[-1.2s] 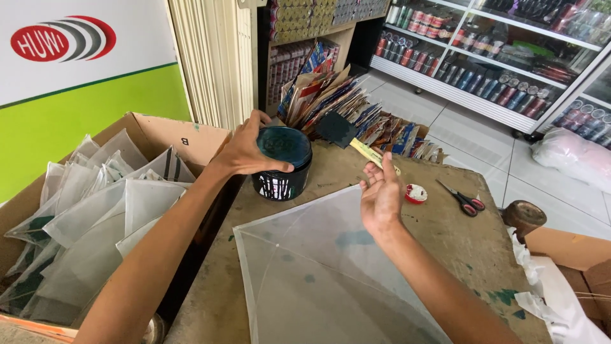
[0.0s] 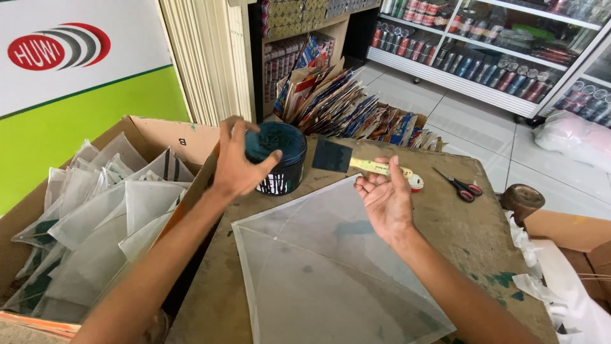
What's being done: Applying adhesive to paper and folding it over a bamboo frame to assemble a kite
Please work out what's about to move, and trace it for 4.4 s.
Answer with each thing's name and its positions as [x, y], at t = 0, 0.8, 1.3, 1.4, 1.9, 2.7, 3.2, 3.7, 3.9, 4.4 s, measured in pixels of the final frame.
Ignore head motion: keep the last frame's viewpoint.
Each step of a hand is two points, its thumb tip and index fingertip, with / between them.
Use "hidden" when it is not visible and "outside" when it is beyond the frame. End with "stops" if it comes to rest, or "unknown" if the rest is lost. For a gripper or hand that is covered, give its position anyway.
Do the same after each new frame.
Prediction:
black foam brush with yellow handle: [353, 162] [294, 207] [279, 209] [279, 208] [273, 209] [268, 210] [269, 211] [270, 213] [272, 213] [287, 219]
left hand: [280, 156]/[257, 133] [277, 254]/[238, 213] [276, 247]/[237, 209] stops
right hand: [397, 158]/[378, 159] [312, 203]/[305, 195] [296, 205]/[290, 203] [296, 205]/[290, 204] [291, 203]/[285, 210] [286, 203]/[282, 211] [284, 205]/[280, 211] [285, 205]/[283, 218] [288, 208]/[285, 220] [302, 211]/[300, 224]

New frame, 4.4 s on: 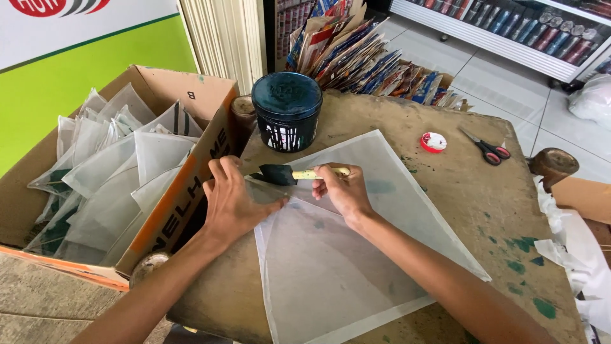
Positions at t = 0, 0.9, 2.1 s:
black foam brush with yellow handle: [300, 175] [346, 190] [399, 210]
left hand: [285, 206]/[243, 165] [285, 206]/[246, 167] [335, 235]/[337, 173]
right hand: [316, 168]/[313, 181] [363, 183]/[359, 195] [418, 207]/[414, 216]

